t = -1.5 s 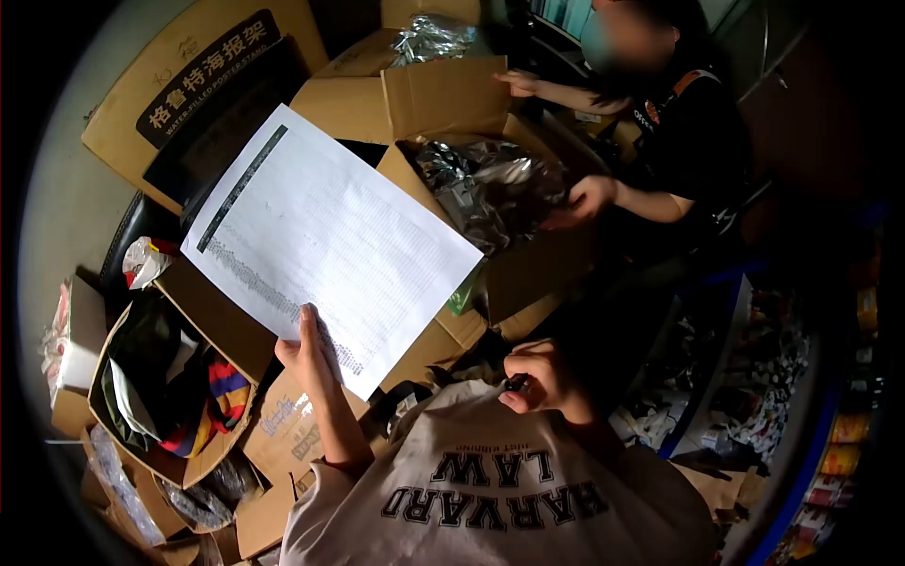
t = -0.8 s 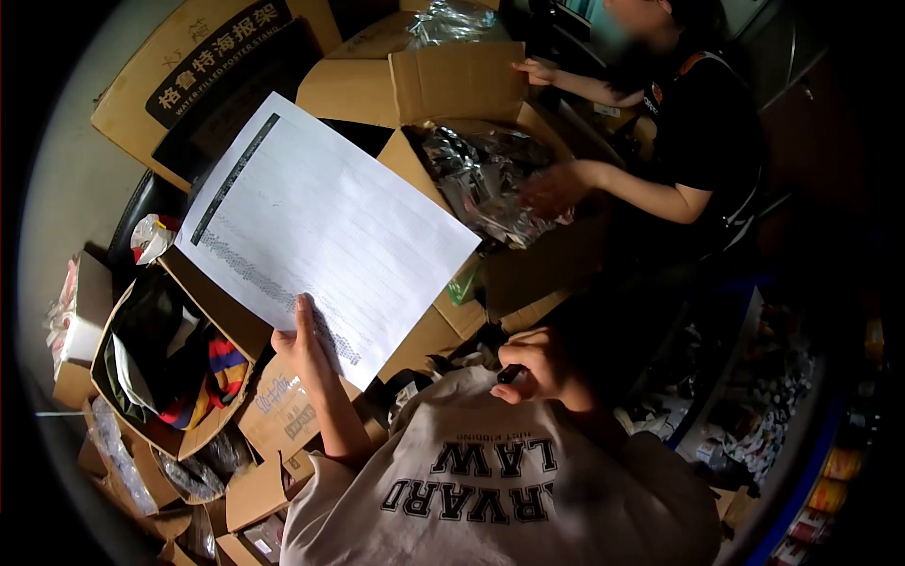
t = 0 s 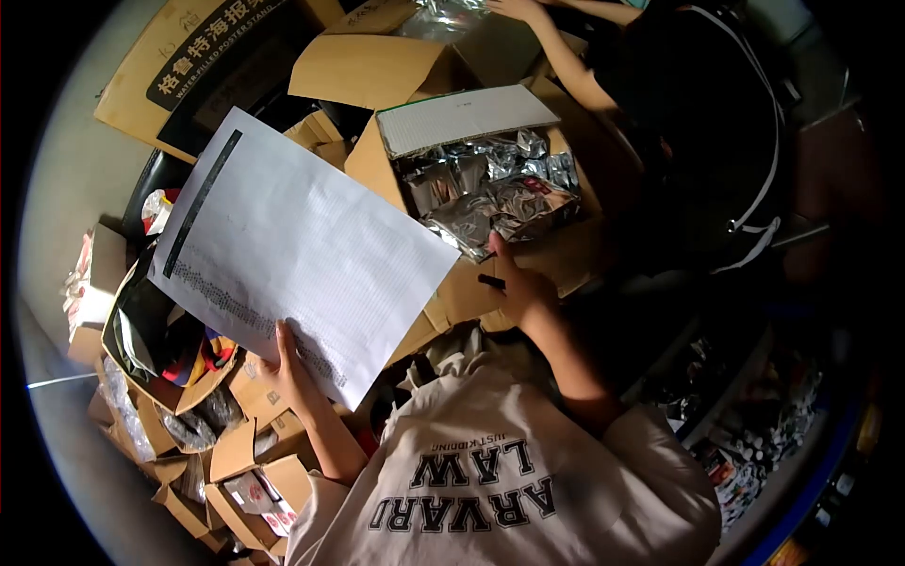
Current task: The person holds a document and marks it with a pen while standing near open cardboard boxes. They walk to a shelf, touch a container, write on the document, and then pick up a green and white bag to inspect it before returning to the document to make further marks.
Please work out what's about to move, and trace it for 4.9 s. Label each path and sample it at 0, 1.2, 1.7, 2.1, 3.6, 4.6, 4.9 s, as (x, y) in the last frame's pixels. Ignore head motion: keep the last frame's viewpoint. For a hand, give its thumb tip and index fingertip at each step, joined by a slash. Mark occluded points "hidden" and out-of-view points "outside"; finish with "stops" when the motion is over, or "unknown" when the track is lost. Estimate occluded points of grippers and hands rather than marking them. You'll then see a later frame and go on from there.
stapled printed checklist: (297, 252) (343, 225) (345, 217) (370, 232) (395, 257) stops
black and clear pen: (492, 282) hidden (522, 211) (530, 176) (409, 197) (427, 203) (425, 206)
left hand: (278, 327)/(279, 324) (322, 290)/(330, 294) (318, 276)/(327, 282) (351, 285)/(358, 296) (380, 287)/(389, 305) (378, 292)/(387, 314) (377, 292)/(384, 318)
right hand: (497, 292)/(503, 234) (485, 257)/(479, 239) (531, 186)/(506, 225) (545, 131)/(498, 128) (377, 183)/(370, 199) (403, 225)/(419, 230) (401, 227)/(417, 232)

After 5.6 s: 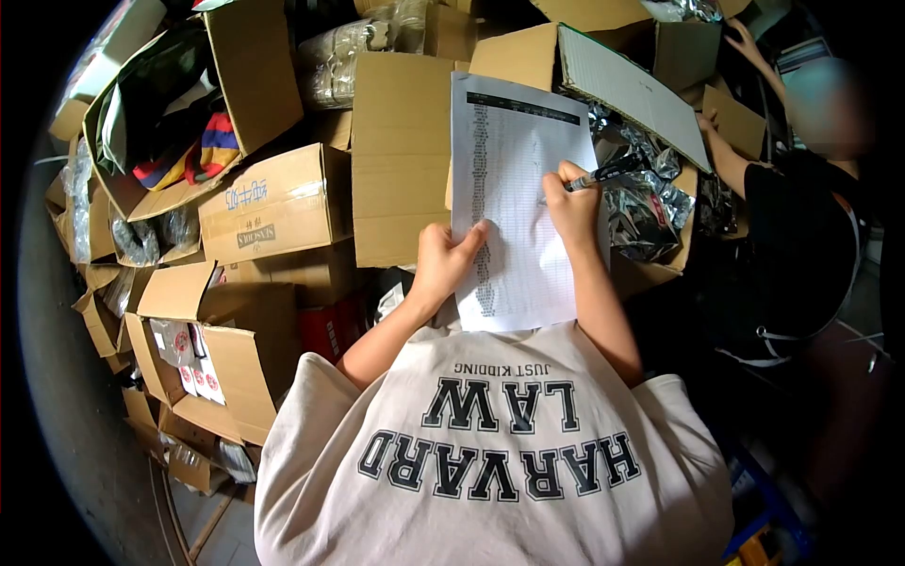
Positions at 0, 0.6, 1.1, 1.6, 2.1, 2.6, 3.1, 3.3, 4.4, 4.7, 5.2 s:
stapled printed checklist: (523, 204) (520, 206) (517, 186) (585, 220) (625, 234) (600, 224) (611, 237) (610, 240) (576, 284) (525, 317) (414, 260)
black and clear pen: (591, 178) (601, 179) (674, 264) (708, 365) (727, 370) (733, 371) hidden hidden (682, 389) (633, 410) (519, 442)
left hand: (483, 226)/(470, 258) (485, 228)/(474, 257) (456, 225)/(456, 235) (477, 281)/(478, 293) (474, 311)/(490, 330) (461, 317)/(465, 349) (467, 323)/(485, 342) (469, 329)/(466, 357) (456, 371)/(466, 379) (384, 360)/(397, 372) (297, 264)/(303, 279)
right hand: (553, 177)/(569, 194) (561, 172)/(574, 194) (668, 207)/(649, 198) (687, 306)/(679, 328) (716, 344)/(699, 309) (713, 336)/(700, 299) (721, 347)/(702, 320) (719, 345)/(704, 317) (672, 364)/(661, 327) (628, 416)/(622, 371) (501, 387)/(499, 401)

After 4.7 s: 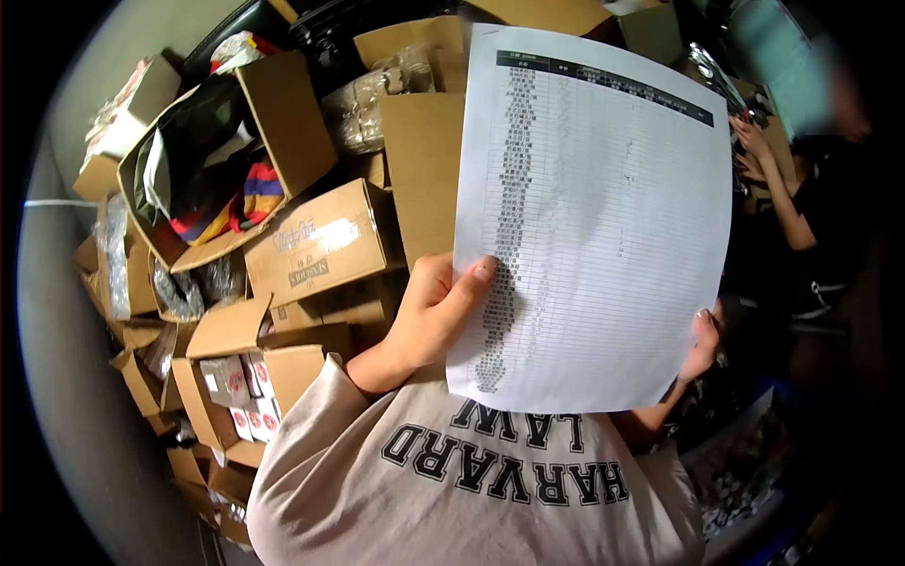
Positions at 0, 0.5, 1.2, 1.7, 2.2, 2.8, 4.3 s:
stapled printed checklist: (590, 219) (491, 196) (436, 164) (406, 152) (519, 128) (555, 155) (552, 152)
black and clear pen: (704, 312) (615, 358) (558, 358) (559, 350) (654, 278) (613, 110) (601, 125)
left hand: (487, 256)/(494, 287) (382, 228)/(384, 249) (330, 205)/(338, 221) (316, 209)/(331, 218) (459, 161)/(461, 179) (535, 178)/(535, 200) (528, 173)/(526, 195)
right hand: (702, 311)/(682, 276) (587, 295)/(586, 321) (525, 294)/(539, 324) (519, 277)/(527, 302) (632, 218)/(633, 242) (574, 108)/(588, 131) (566, 128)/(584, 140)

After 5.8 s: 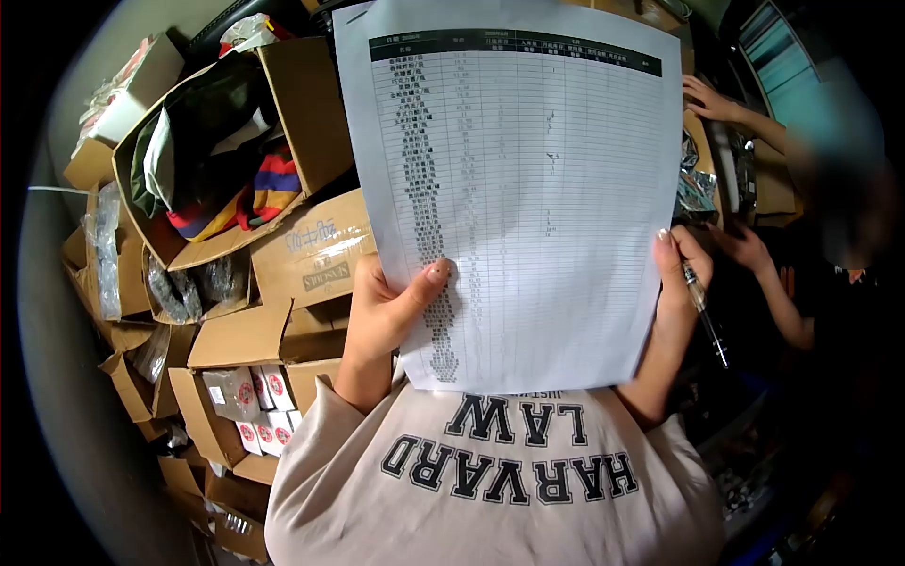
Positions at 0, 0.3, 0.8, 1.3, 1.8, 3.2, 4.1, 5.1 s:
stapled printed checklist: (516, 195) (521, 215) (536, 213) (539, 216) (530, 230) (475, 244) (475, 196) (488, 207)
black and clear pen: (701, 307) (702, 348) (705, 364) (696, 370) (679, 386) (634, 390) (629, 375) (626, 390)
left hand: (441, 267)/(450, 266) (434, 286)/(448, 285) (426, 275)/(447, 300) (419, 279)/(442, 295) (407, 283)/(429, 302) (359, 279)/(381, 293) (345, 249)/(350, 263) (352, 256)/(358, 274)
right hand: (663, 232)/(654, 259) (677, 260)/(671, 290) (695, 268)/(687, 304) (692, 274)/(684, 313) (678, 292)/(670, 330) (615, 310)/(609, 315) (607, 313)/(603, 313) (608, 329)/(605, 333)

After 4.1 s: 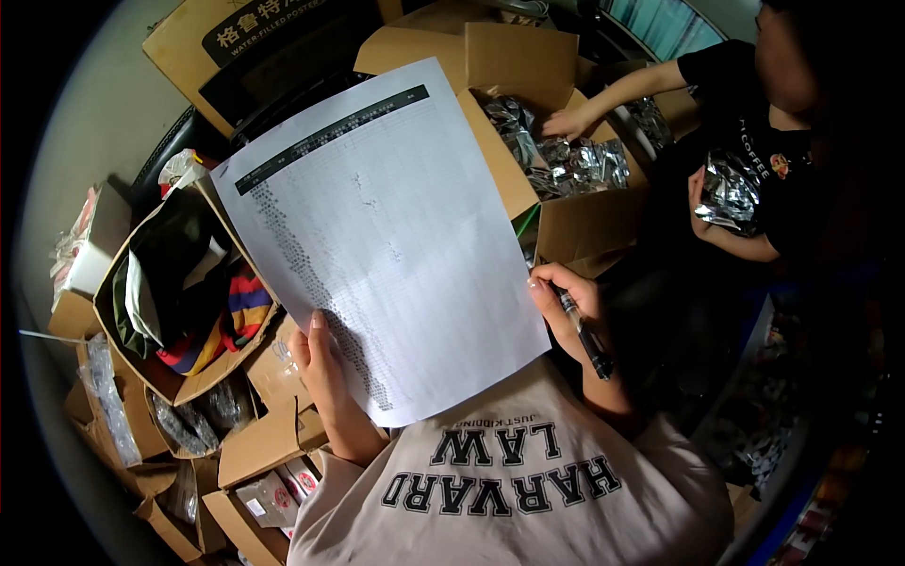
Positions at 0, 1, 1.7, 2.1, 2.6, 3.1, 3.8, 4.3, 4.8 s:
stapled printed checklist: (392, 241) (402, 244) (391, 237) (390, 235) (386, 226) (382, 223) (392, 231) (388, 235) (386, 226)
black and clear pen: (581, 327) (587, 340) (573, 327) (565, 322) (559, 314) (554, 308) (562, 319) (558, 319) (553, 311)
left hand: (314, 316)/(322, 327) (320, 318)/(329, 332) (316, 308)/(327, 322) (315, 301)/(324, 313) (316, 288)/(329, 308) (317, 283)/(331, 304) (327, 291)/(338, 312) (323, 293)/(337, 316) (323, 283)/(335, 307)
right hand: (533, 285)/(534, 288) (540, 296)/(545, 303) (527, 283)/(535, 295) (518, 278)/(528, 292) (513, 270)/(523, 284) (507, 264)/(518, 277) (518, 275)/(527, 286) (515, 278)/(524, 289) (510, 268)/(519, 279)

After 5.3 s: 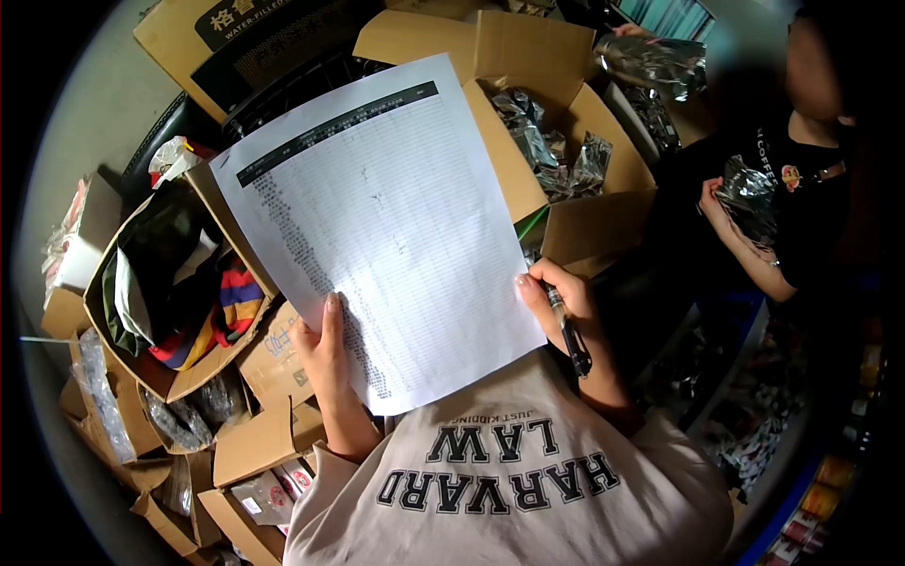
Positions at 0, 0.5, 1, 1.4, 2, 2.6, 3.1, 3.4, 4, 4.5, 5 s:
stapled printed checklist: (389, 232) (405, 214) (409, 210) (416, 211) (462, 212) (442, 245) (480, 226) (507, 220) (520, 214) (559, 214) (507, 211)
black and clear pen: (567, 327) (578, 311) (581, 317) (581, 319) (610, 326) (605, 318) (625, 298) (641, 304) (642, 312) (623, 322) (603, 325)
left hand: (332, 295)/(341, 312) (336, 289)/(344, 322) (340, 281)/(350, 300) (338, 282)/(347, 292) (364, 272)/(378, 291) (371, 304)/(389, 331) (332, 339)/(364, 327) outside outside (428, 258)/(441, 255) (417, 245)/(385, 213)
right hand: (522, 282)/(532, 294) (538, 265)/(545, 271) (545, 267)/(551, 273) (543, 269)/(547, 271) (580, 281)/(584, 286) (561, 287)/(571, 299) (593, 257)/(588, 271) (616, 262)/(609, 275) (619, 271)/(615, 286) (614, 278)/(611, 290) (587, 282)/(587, 296)

